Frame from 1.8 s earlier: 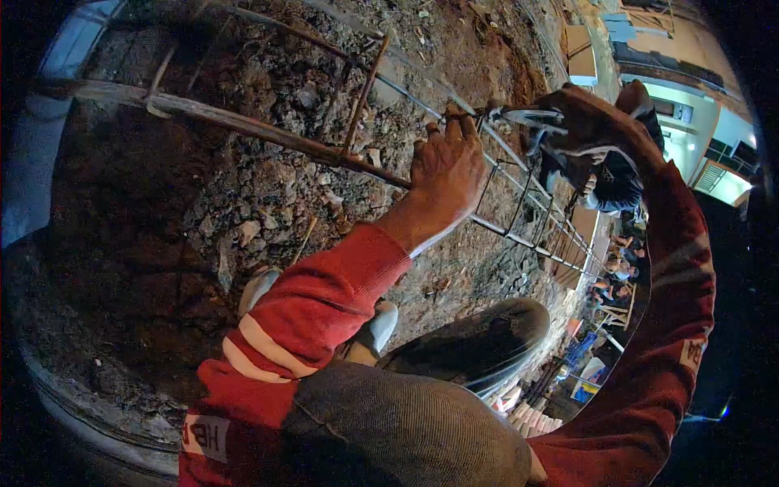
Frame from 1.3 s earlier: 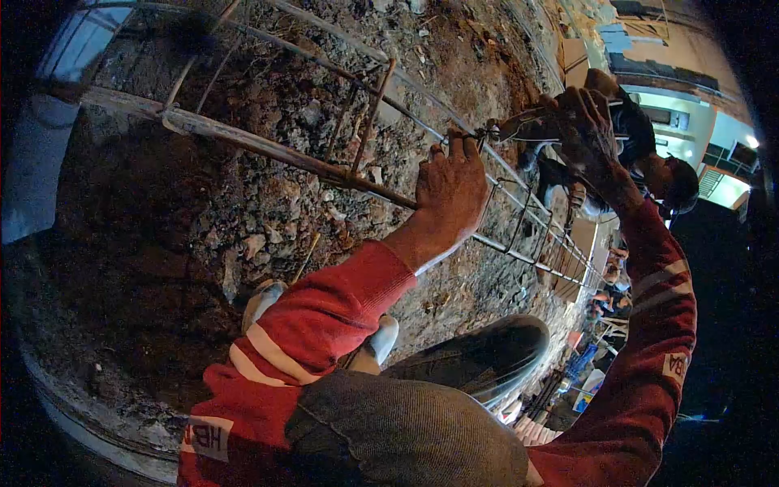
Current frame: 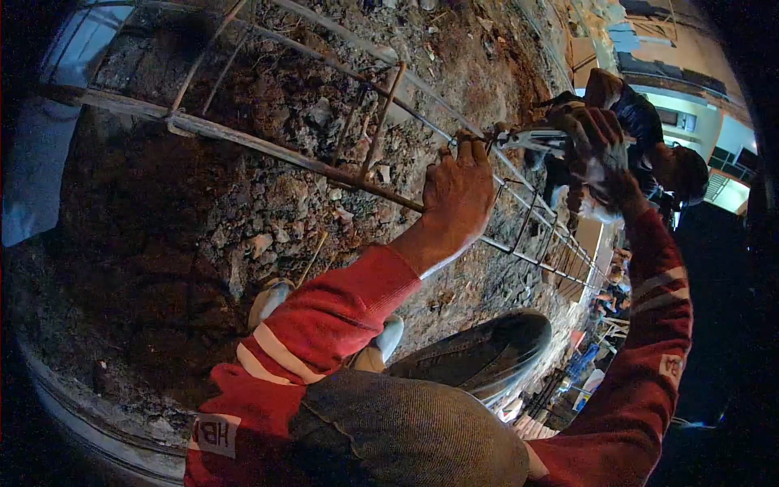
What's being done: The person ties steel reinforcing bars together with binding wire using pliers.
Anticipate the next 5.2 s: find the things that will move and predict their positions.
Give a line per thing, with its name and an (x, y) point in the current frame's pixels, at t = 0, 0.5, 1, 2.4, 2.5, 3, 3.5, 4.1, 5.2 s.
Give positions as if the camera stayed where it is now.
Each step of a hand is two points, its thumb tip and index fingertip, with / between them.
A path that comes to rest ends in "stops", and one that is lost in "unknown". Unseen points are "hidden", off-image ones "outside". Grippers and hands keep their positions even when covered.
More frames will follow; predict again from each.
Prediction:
steel tying pliers: (538, 140) (520, 121) (518, 126) (545, 103) (542, 101) (547, 99) (545, 111) (536, 112) (574, 155)
left hand: (476, 189)/(468, 156) (474, 184)/(471, 145) (474, 180)/(470, 147) (558, 136)/(545, 108) (553, 127)/(543, 113) (564, 138)/(548, 110) (540, 132)/(529, 127) (569, 138)/(559, 145) (604, 167)/(599, 145)
right hand: (575, 161)/(576, 124) (541, 110)/(538, 82) (549, 137)/(546, 114) (572, 114)/(571, 84) (574, 108)/(572, 80) (576, 114)/(577, 78) (571, 120)/(576, 82) (564, 105)/(576, 78) (592, 203)/(578, 191)

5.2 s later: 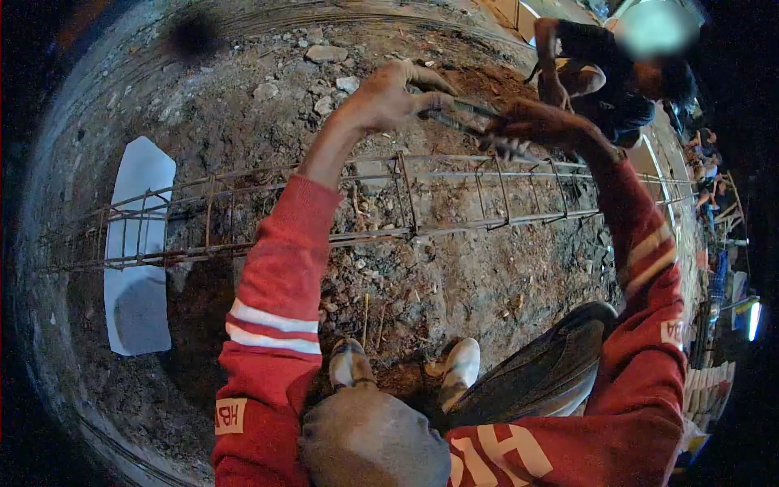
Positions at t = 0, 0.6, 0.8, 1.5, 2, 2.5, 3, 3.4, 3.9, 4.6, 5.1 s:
steel tying pliers: (465, 116) (435, 150) (451, 124) (464, 230) (443, 230) stops
thin binding wire: hidden (399, 100) (385, 123) (275, 168) (194, 122) (339, 164) (300, 192) (354, 67) (338, 102) (323, 135) (301, 163)
left hand: (450, 109)/(446, 97) (413, 108)/(399, 104) (386, 128)/(371, 119) (256, 174)/(275, 168) (190, 131)/(185, 114) (212, 208)/(214, 193) (291, 234)/(284, 202) outside unknown
right hand: (498, 137)/(492, 138) (450, 187)/(422, 179) (463, 160)/(434, 144) (448, 222)/(451, 202) (391, 259)/(379, 225) (402, 11)/(364, 11) (325, 166)/(320, 204) (369, 130)/(343, 139) unknown

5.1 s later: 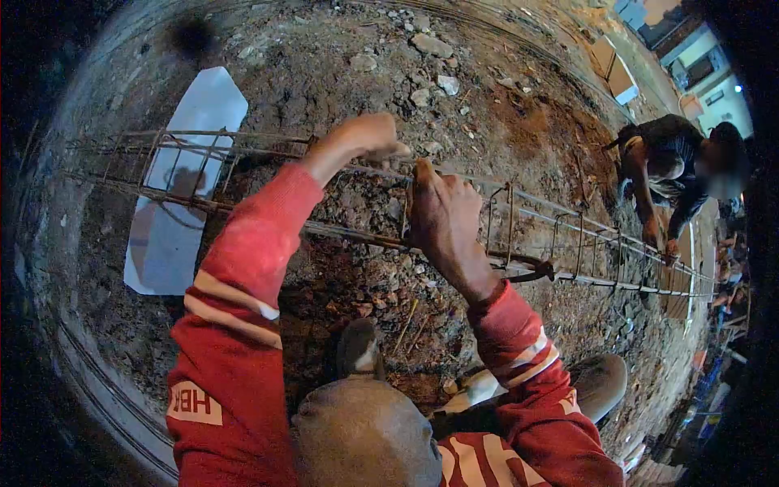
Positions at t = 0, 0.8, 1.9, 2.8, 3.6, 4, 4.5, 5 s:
thin binding wire: (411, 158) (420, 155) (431, 169) (421, 182) (460, 191) (416, 111) (419, 104) (472, 155)
left hand: (397, 158)/(379, 146) (407, 141)/(403, 138) (422, 154)/(406, 148) (421, 154)/(421, 150) (420, 153)/(420, 146) (419, 173)/(413, 142) (418, 160)/(402, 126) (416, 144)/(395, 117)
right hand: (423, 198)/(422, 163) (423, 182)/(431, 163) (429, 207)/(447, 171) (427, 200)/(427, 198) (488, 220)/(483, 214) (438, 90)/(423, 85) (424, 85)/(435, 74) (505, 151)/(509, 147)

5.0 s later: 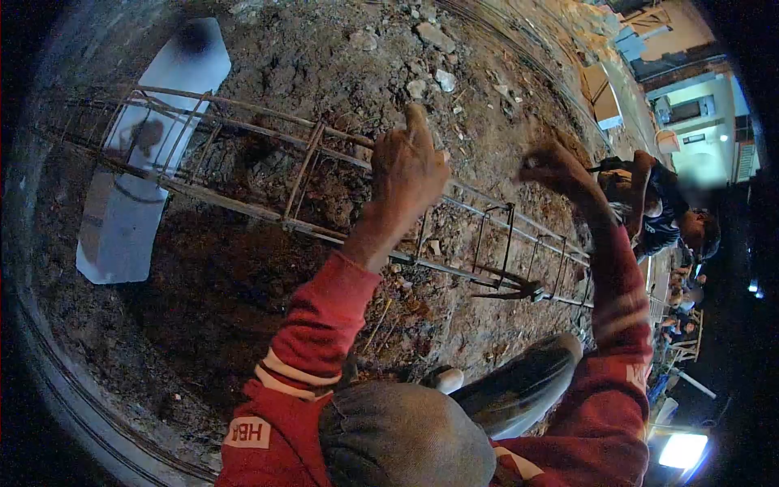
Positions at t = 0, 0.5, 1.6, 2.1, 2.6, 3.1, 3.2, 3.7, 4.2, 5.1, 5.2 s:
steel tying pliers: (509, 286) (509, 286) (539, 286) (599, 220) (503, 147) (492, 124) (490, 123) (486, 118) (489, 148) (483, 134) (482, 135)
thin binding wire: (487, 170) (486, 157) (440, 125) (439, 128) (439, 132) (439, 135) (438, 137) (436, 142) hidden hidden hidden
left hand: (432, 148)/(416, 115) (449, 167)/(433, 157) (444, 144)/(424, 130) (390, 276)/(373, 265) (424, 266)/(398, 190) (426, 261)/(420, 180) (424, 258)/(420, 180) (415, 248)/(420, 176) (411, 254)/(415, 174) (418, 264)/(419, 176) (414, 264)/(416, 176)
right hand: (517, 171)/(520, 168) (529, 131)/(537, 126) (565, 289)/(574, 271) (615, 184)/(576, 165) (503, 165)/(475, 140) (478, 144)/(455, 129) (476, 144)/(454, 129) (476, 138)/(449, 126) (498, 172)/(480, 151) (507, 120)/(486, 114) (508, 118)/(486, 113)

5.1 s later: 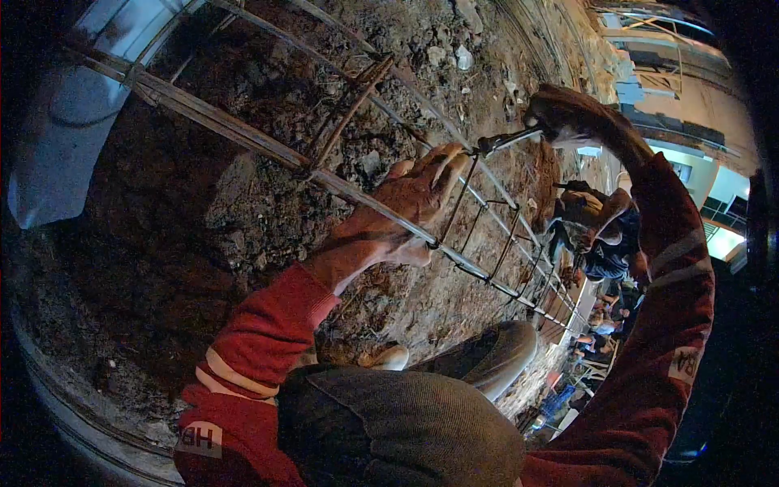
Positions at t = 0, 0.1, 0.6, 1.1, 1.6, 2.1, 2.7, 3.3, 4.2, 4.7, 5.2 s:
steel tying pliers: (521, 136) (520, 136) (530, 131) (528, 143) (528, 143) (535, 169) (530, 150) (527, 144) (522, 136) (538, 128) (541, 125)
left hand: (425, 250)/(461, 158) (422, 250)/(459, 158) (419, 249)/(458, 161) (413, 247)/(456, 160) (420, 253)/(461, 159) (419, 251)/(461, 156) (421, 235)/(457, 156) (420, 240)/(457, 159) (511, 209)/(536, 117) (533, 153)/(515, 133) (537, 125)/(532, 138)
right hand: (550, 134)/(532, 119) (552, 133)/(533, 119) (553, 127)/(524, 106) (553, 145)/(528, 118) (550, 145)/(532, 118) (553, 196)/(545, 171) (559, 161)/(550, 123) (539, 156)/(539, 119) (546, 145)/(536, 114) (540, 135)/(535, 108) (567, 128)/(566, 104)

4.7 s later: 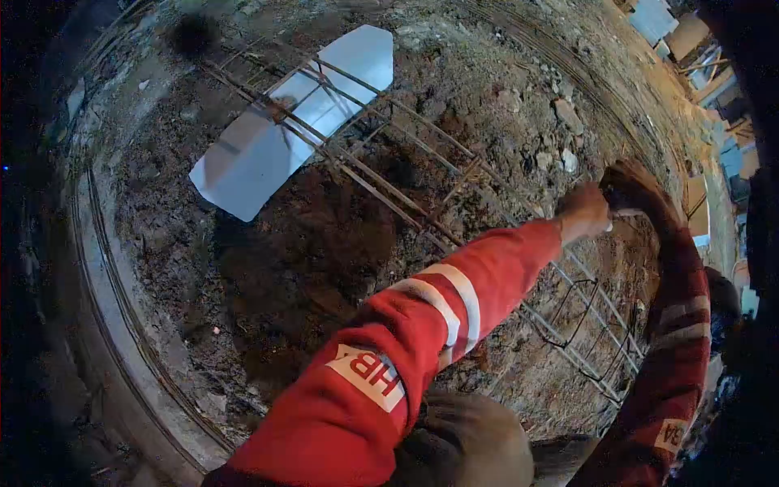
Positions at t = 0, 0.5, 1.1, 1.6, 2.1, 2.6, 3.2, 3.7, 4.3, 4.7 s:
steel tying pliers: (607, 201) (603, 194) (621, 210) (616, 196) (625, 208) (607, 204) (605, 207) (603, 206) (604, 216) (623, 236)
left hand: (603, 223)/(589, 208) (598, 195)/(599, 209) (612, 213)/(602, 205) (613, 228)/(602, 227) (616, 241)/(607, 215) (601, 188)/(599, 192) (619, 234)/(615, 233) (614, 229)/(607, 224) (619, 238)/(616, 231) (604, 254)/(606, 237)
right hand: (612, 208)/(606, 185) (626, 193)/(616, 170) (632, 210)/(628, 186) (635, 206)/(631, 166) (641, 210)/(634, 178) (639, 197)/(628, 174) (636, 200)/(627, 172) (637, 203)/(634, 178) (638, 222)/(636, 199) (636, 261)/(635, 228)

